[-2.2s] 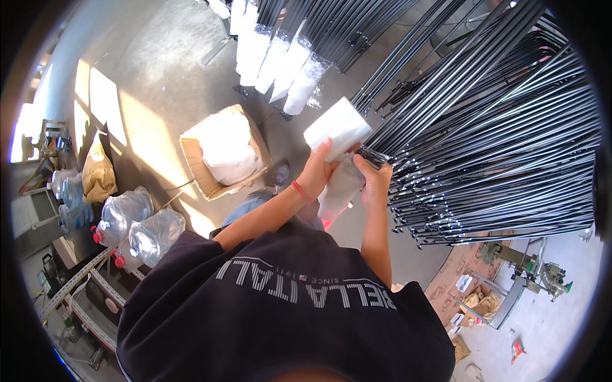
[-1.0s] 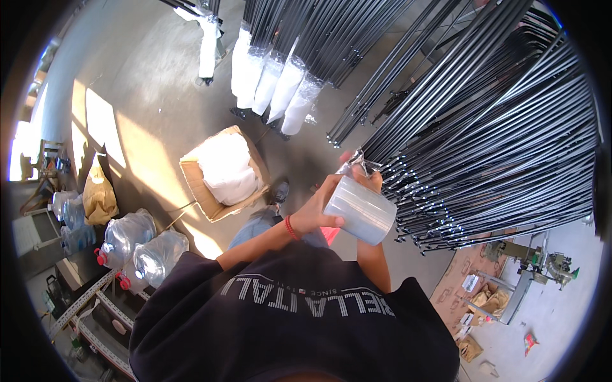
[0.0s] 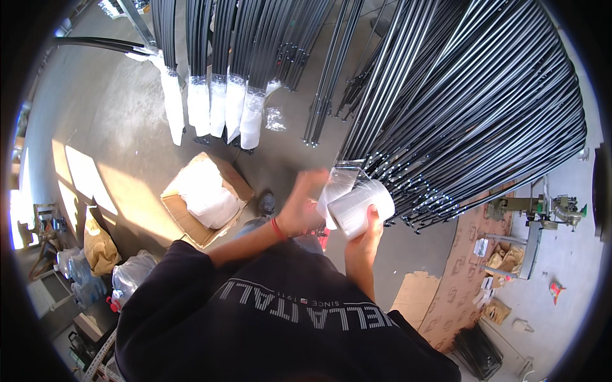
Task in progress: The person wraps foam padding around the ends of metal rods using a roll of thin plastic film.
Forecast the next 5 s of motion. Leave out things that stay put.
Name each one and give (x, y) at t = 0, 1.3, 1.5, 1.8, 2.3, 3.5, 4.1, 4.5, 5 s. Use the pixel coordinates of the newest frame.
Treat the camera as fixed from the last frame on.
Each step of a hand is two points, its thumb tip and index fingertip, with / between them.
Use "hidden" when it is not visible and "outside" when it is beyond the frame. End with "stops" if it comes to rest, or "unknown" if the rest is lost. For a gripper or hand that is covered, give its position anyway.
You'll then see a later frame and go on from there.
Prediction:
roll of clear plastic film: (362, 208) (267, 165) (262, 157) (255, 162) (244, 171) (345, 209) (334, 185) (330, 178) (301, 137)
bundle of black rods with foam-wrapped end: (375, 105) (375, 105) (375, 105) (322, 105) (310, 108) (351, 115) (337, 120) (333, 119) (332, 116)
left hand: (333, 205)/(327, 175) (293, 155)/(293, 125) (262, 155)/(254, 123) (255, 171)/(257, 148) (254, 190)/(234, 156) (313, 164)/(326, 174) (318, 196)/(321, 185) (313, 194)/(317, 181) (312, 194)/(317, 178)
right hand: (376, 208)/(368, 195) (280, 138)/(274, 132) (275, 135)/(269, 130) (294, 147)/(279, 138) (283, 161)/(279, 153) (363, 210)/(363, 190) (333, 184)/(334, 169) (318, 199)/(334, 165) (310, 153)/(320, 135)

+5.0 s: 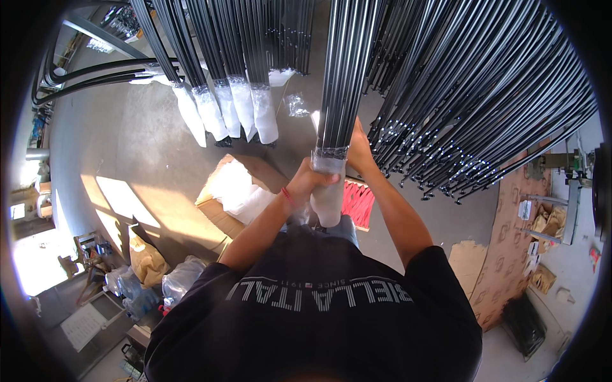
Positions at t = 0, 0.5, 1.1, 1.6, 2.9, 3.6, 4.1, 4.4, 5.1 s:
roll of clear plastic film: (318, 122) (375, 109) (375, 166) (388, 166) (364, 156) (367, 211) (358, 216) (352, 209) (358, 208)
bundle of black rods with foam-wrapped end: (341, 95) (340, 95) (338, 100) (335, 95) (315, 75) (322, 117) stops
left hand: (338, 181)/(341, 162) (335, 182)/(341, 150) (341, 158)/(351, 147) (340, 130)/(350, 127) (313, 129)/(316, 122) (352, 208)/(356, 195) (353, 218)/(355, 204) (349, 218)/(346, 209) (269, 211)/(267, 204)
right hand: (331, 137)/(338, 116) (392, 112)/(374, 101) (406, 185)/(365, 141) (413, 182)/(381, 140) (383, 170)/(362, 147) (380, 211)/(367, 208) (354, 218)/(359, 215) (350, 210)/(355, 208) (286, 206)/(294, 202)

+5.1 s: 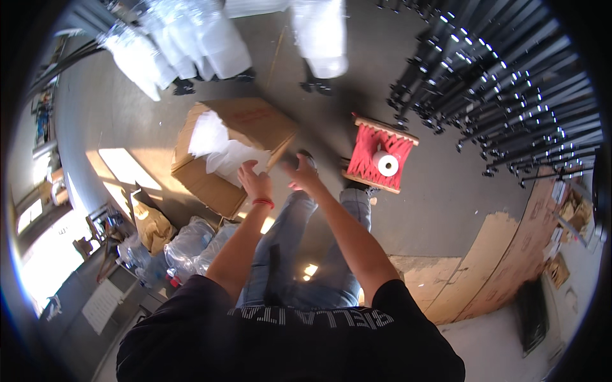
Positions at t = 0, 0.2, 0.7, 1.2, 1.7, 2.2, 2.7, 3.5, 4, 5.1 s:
white foam sheet: hidden hidden (271, 142) (270, 167) (402, 226) (522, 256) (518, 74) (536, 41) (515, 91) (524, 141)
left hand: (260, 173)/(256, 163) (241, 179)/(240, 170) (278, 159)/(279, 148) (257, 201)/(264, 203) (416, 198)/(437, 186) unknown
right hand: (284, 166)/(298, 157) (266, 157)/(283, 143) (315, 157)/(322, 143) (289, 188)/(282, 165) (433, 232)/(430, 214) (560, 186)/(542, 165) unknown

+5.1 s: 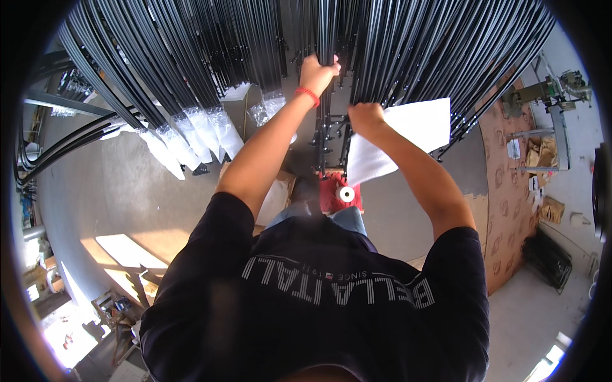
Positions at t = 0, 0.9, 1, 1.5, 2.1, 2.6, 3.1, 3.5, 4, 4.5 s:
white foam sheet: (398, 137) (329, 173) (320, 168) (342, 172) (370, 153) (379, 169) (333, 143) (336, 150) (329, 123) (316, 116)
bundle of black metal rods: (326, 57) (316, 63) (315, 62) (319, 68) (324, 63) (302, 59) (307, 39) outside (312, 1) (318, 14)
left hand: (337, 66)/(335, 61) (318, 81)/(331, 61) (315, 88)/(328, 61) (321, 88)/(338, 68) (336, 77)/(334, 69) (317, 70)/(315, 64) (306, 87)/(310, 84) (324, 42)/(327, 39) (316, 32)/(322, 40) (321, 24)/(330, 32)
right hand: (357, 119)/(356, 116) (325, 121)/(324, 122) (321, 120)/(320, 123) (348, 137)/(357, 141) (349, 126)/(351, 109) (370, 134)/(375, 123) (311, 108)/(311, 105) (313, 106)/(313, 106) (314, 71)/(333, 68) (323, 67)/(334, 72)

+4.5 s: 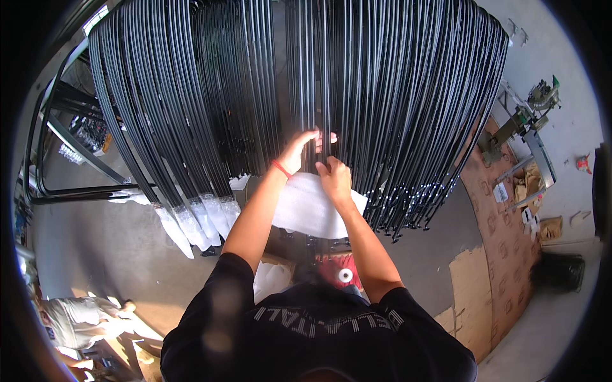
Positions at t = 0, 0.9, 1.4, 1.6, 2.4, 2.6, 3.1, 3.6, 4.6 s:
white foam sheet: (316, 207) (325, 206) (317, 199) (318, 191) (322, 189) (323, 186) (319, 173) (325, 179) (339, 184)
bundle of black metal rods: (314, 119) (299, 135) (306, 94) (304, 85) (307, 76) (302, 81) (281, 85) (280, 82) (289, 82)
single bent black metal rod: hidden hidden hidden hidden (325, 76) (325, 82) (315, 89) (331, 85) (350, 82)
left hand: (316, 129)/(323, 136) (309, 136)/(314, 134) (310, 123)/(316, 122) (307, 111)/(314, 112) (316, 103)/(321, 99) (314, 100)/(318, 96) (289, 101)/(294, 97) (290, 105)/(297, 104) (299, 98)/(314, 98)
right hand: (319, 165)/(328, 169) (307, 160)/(302, 164) (309, 158)/(314, 159) (307, 151)/(313, 153) (314, 144)/(323, 120) (313, 138)/(320, 115) (304, 122)/(309, 110) (317, 130)/(320, 124) (336, 132)/(338, 127)

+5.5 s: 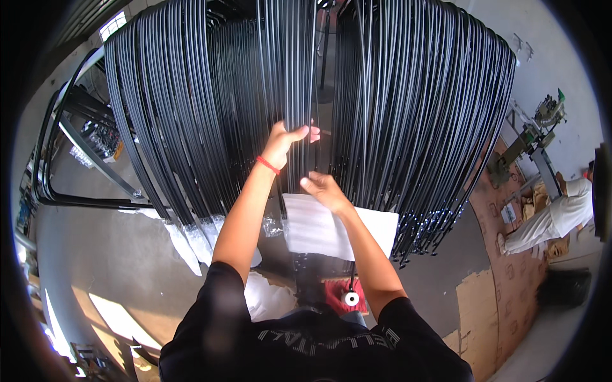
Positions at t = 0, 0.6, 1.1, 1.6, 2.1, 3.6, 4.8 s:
white foam sheet: (337, 227) (337, 234) (366, 251) (369, 264) (378, 266) (337, 292) (348, 289)
bundle of black metal rods: (299, 124) (292, 135) (324, 195) (326, 209) (324, 214) (309, 132) (324, 210)
left hand: (307, 127)/(310, 123) (300, 156)/(308, 153) (335, 211)/(340, 205) (327, 231)/(334, 213) (328, 246)/(335, 234) (323, 247)/(325, 247) (329, 263)/(333, 243)
right hand: (303, 179)/(306, 174) (294, 201)/(305, 205) (329, 224)/(326, 217) (336, 233)/(334, 228) (343, 239)/(340, 238) (325, 261)/(323, 248) (327, 263)/(327, 259)

